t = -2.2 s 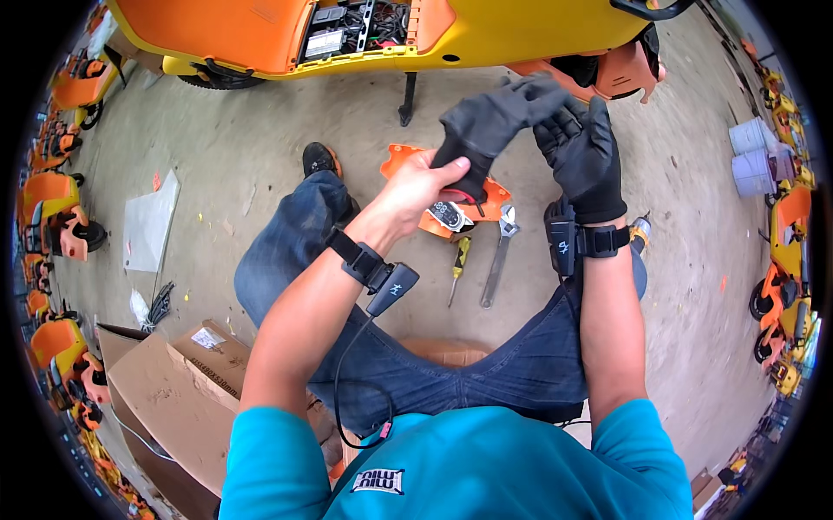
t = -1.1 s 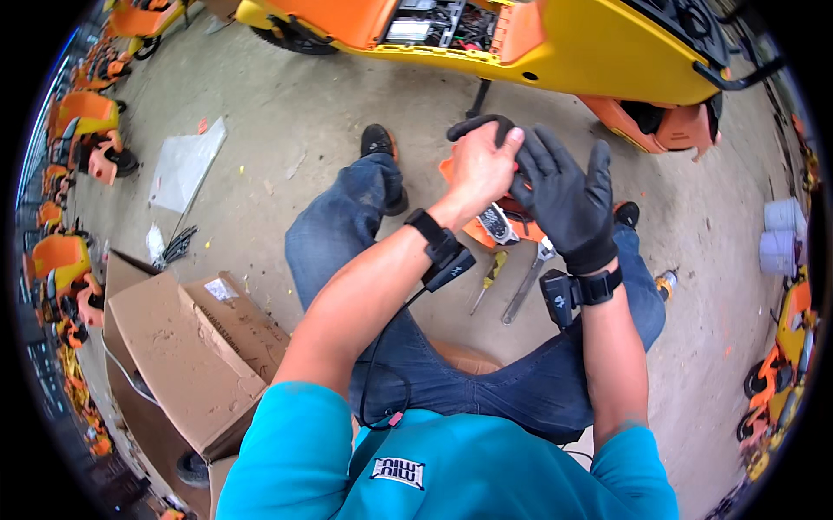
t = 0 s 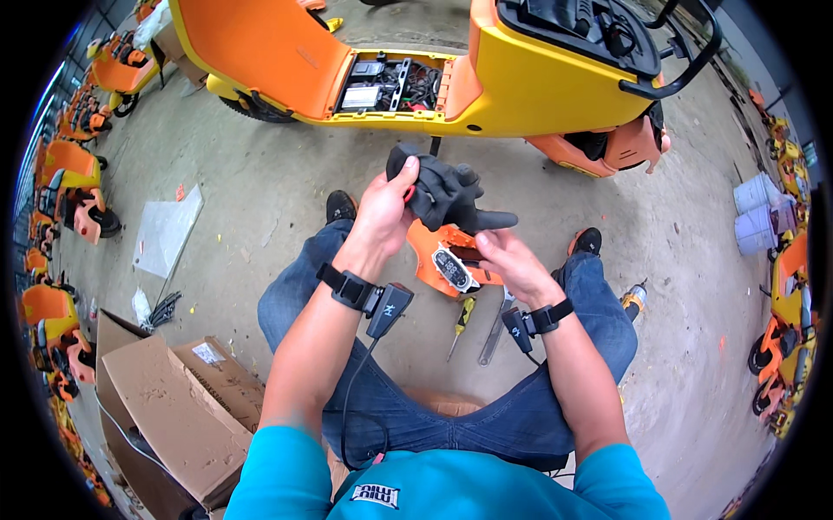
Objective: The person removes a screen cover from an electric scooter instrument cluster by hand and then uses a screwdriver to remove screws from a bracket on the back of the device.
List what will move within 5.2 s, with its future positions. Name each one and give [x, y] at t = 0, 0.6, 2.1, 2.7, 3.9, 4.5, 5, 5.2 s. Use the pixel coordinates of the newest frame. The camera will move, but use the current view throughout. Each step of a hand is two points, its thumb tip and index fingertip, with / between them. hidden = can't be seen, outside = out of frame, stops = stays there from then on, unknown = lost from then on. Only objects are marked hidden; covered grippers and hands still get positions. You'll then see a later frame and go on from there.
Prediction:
black work glove with red cuff: [414, 175] [393, 188] [648, 60] stops
black work glove with red cuff: [462, 205] [508, 229] [660, 64] stops
white oval instrument cluster: [453, 269] [453, 269] [453, 269] [462, 232] [457, 216] [456, 215] [458, 217] [452, 208]
black printed screen cover film: [453, 269] [453, 269] [453, 269] [460, 233] [461, 213] [459, 214] [461, 216] [457, 208]
left hand: [409, 155]/[430, 166] [428, 216]/[408, 209] [392, 167]/[392, 159] [416, 184]/[412, 182] [425, 186]/[473, 185] [423, 183]/[472, 191] [426, 186]/[476, 200] [419, 178]/[470, 196]
right hand: [477, 237]/[477, 216] [507, 223]/[505, 227] [498, 213]/[506, 209] [472, 244]/[471, 242] [510, 221]/[512, 223] [576, 193]/[517, 188] [517, 214]/[525, 180] [617, 115]/[618, 105]

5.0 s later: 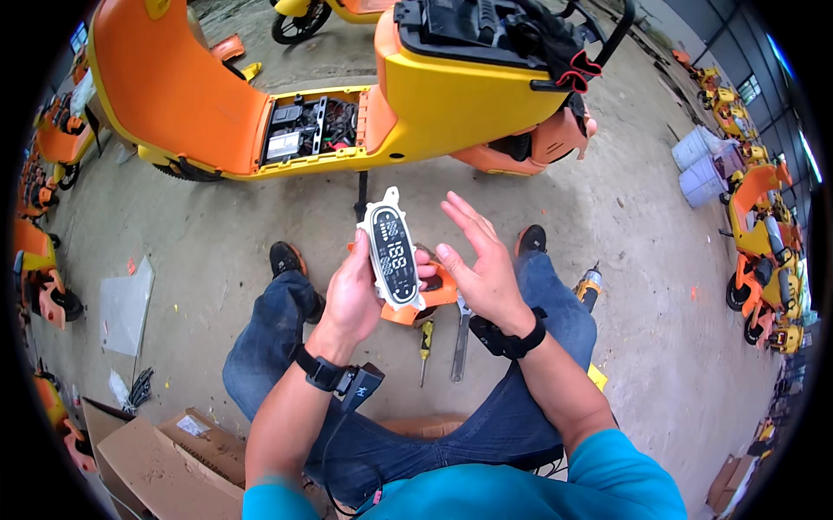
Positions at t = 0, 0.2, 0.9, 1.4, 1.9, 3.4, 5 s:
black work glove with red cuff: [562, 49] [562, 49] outside [413, 241] [477, 208] [432, 248] [394, 280]
white oval instrument cluster: [393, 253] [386, 246] [350, 239] [370, 254] [421, 253] [424, 274] [419, 260]
black printed screen cover film: [394, 253] [389, 247] [352, 239] [391, 247] [423, 253] [426, 277] [421, 251]
left hand: [356, 231]/[407, 233] [348, 224]/[401, 231] [335, 220]/[385, 209] [357, 221]/[408, 221] [378, 232]/[420, 245] [387, 238]/[424, 244] [377, 233]/[411, 240]
right hand: [449, 240]/[451, 204] [532, 120]/[533, 108] outside [424, 230]/[425, 209] [479, 184]/[483, 184] [424, 245]/[439, 238] [396, 308]/[410, 297]

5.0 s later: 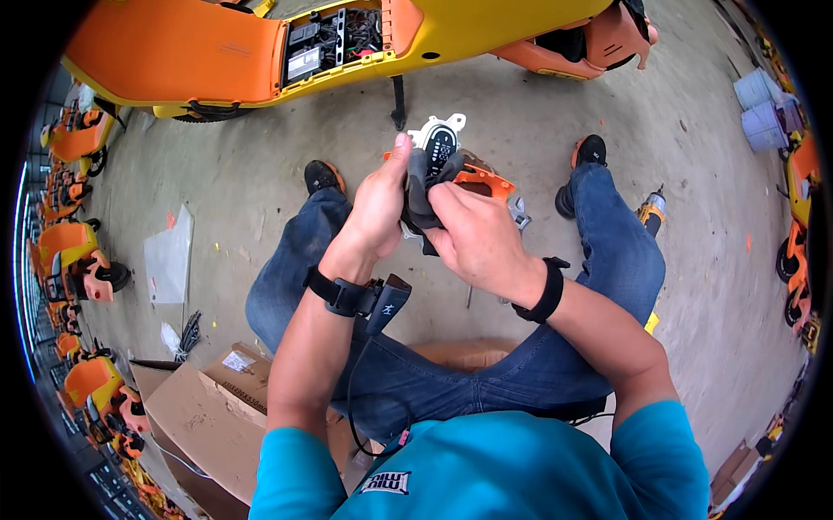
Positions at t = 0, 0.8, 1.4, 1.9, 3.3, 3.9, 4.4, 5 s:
black work glove with red cuff: [427, 188] [434, 203] [447, 158] [483, 113] [564, 36] outside hidden hidden
white oval instrument cluster: [437, 159] [414, 169] [417, 171] [438, 185] [385, 139] [400, 129] [450, 157] [472, 171]
black printed screen cover film: [440, 147] [414, 165] [418, 169] [439, 185] [387, 139] [402, 132] [451, 157] [473, 171]
left hand: [399, 134]/[444, 141] [389, 131]/[432, 138] [393, 133]/[436, 141] [415, 147]/[458, 164] [349, 118]/[392, 108] [361, 114]/[406, 103] [410, 131]/[461, 127] [436, 142]/[484, 151]
right hand: [424, 222]/[439, 209] [428, 216]/[442, 203] [440, 172]/[454, 159] [481, 107]/[499, 103] [555, 13]/[549, 5] unknown

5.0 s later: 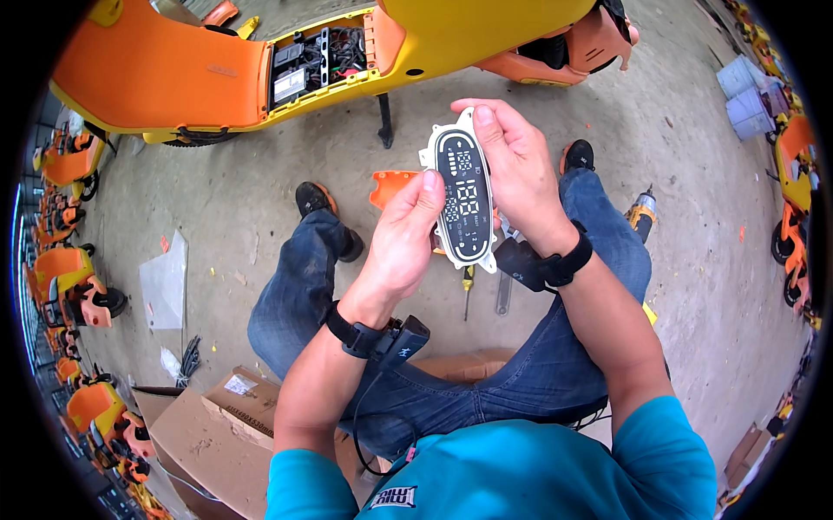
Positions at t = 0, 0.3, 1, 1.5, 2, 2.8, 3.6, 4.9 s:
white oval instrument cluster: [462, 195] [450, 194] [444, 197] [450, 198] [455, 206] [407, 151] [381, 156] [424, 197]
black printed screen cover film: [463, 195] [451, 194] [444, 197] [450, 198] [455, 206] [409, 151] [384, 155] hidden
left hand: [426, 169]/[473, 174] [398, 161]/[467, 163] [395, 157]/[464, 170] [402, 159]/[473, 177] [391, 156]/[480, 184] [365, 150]/[418, 120] [356, 151]/[402, 131] [423, 187]/[424, 161]
right hand: [469, 113]/[454, 107] [434, 177]/[449, 103] [444, 184]/[445, 124] [473, 119]/[456, 123] [443, 153]/[445, 129] [413, 176]/[437, 157] [440, 212]/[437, 189] [446, 205]/[444, 197]

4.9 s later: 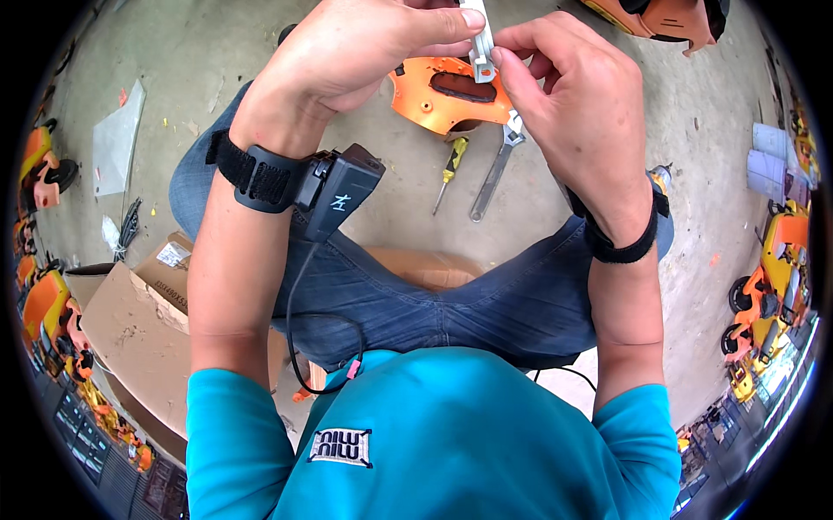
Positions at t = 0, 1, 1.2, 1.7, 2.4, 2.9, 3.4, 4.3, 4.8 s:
white oval instrument cluster: [479, 32] [479, 47] [485, 51] [482, 53] [495, 2] [508, 7] [506, 16] [498, 8] [500, 15]
left hand: [489, 16]/outside [489, 19]/[496, 6] outside/[499, 5] [476, 3]/[496, 9] [499, 59]/outside [506, 83]/outside [501, 96]/[494, 10] [495, 88]/outside [498, 96]/[489, 5]
right hand: [505, 53]/[508, 44] [510, 62]/[514, 50] [517, 67]/[526, 55] [517, 67]/[524, 59] [514, 81]/[525, 70] [515, 98]/[524, 91] [516, 104]/[519, 98] [515, 97]/[519, 98] [518, 95]/[519, 85]

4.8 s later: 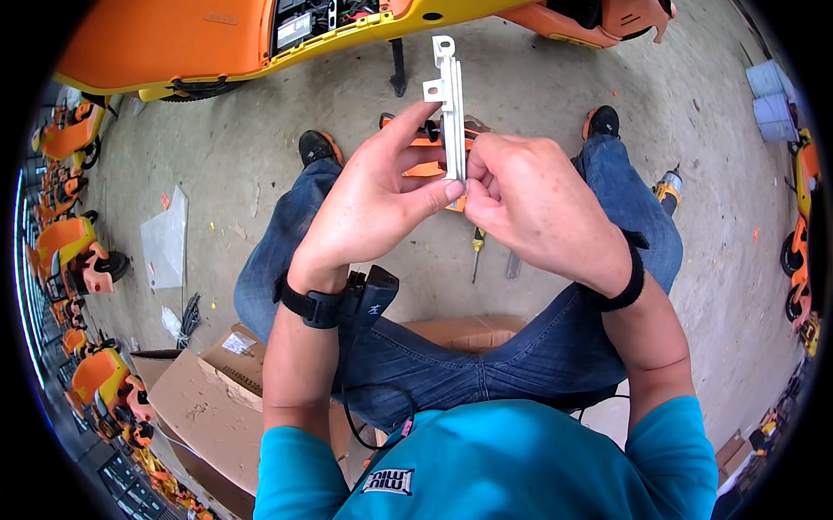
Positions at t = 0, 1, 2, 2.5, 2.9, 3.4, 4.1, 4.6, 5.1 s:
white oval instrument cluster: [452, 120] [419, 113] [425, 113] [432, 130] [433, 148] [432, 155] [435, 154] [445, 148] [441, 153]
black printed screen cover film: hidden [426, 107] [434, 104] [443, 126] [446, 138] [451, 150] [495, 133] [497, 117] [485, 129]
left hand: [467, 193]/[445, 107] [437, 157]/[423, 91] [440, 160]/[429, 95] [429, 158]/[442, 110] [399, 107]/[456, 121] [399, 110]/[458, 147] [390, 103]/[471, 132] [385, 111]/[474, 125] [368, 100]/[481, 118]
right hand: [483, 187]/[484, 175] [468, 181]/[476, 169] [475, 174]/[478, 166] [478, 171]/[489, 163] [459, 184]/[467, 181] [464, 183]/[477, 184] [556, 130]/[540, 134] [549, 92]/[528, 104] [525, 107]/[508, 121]

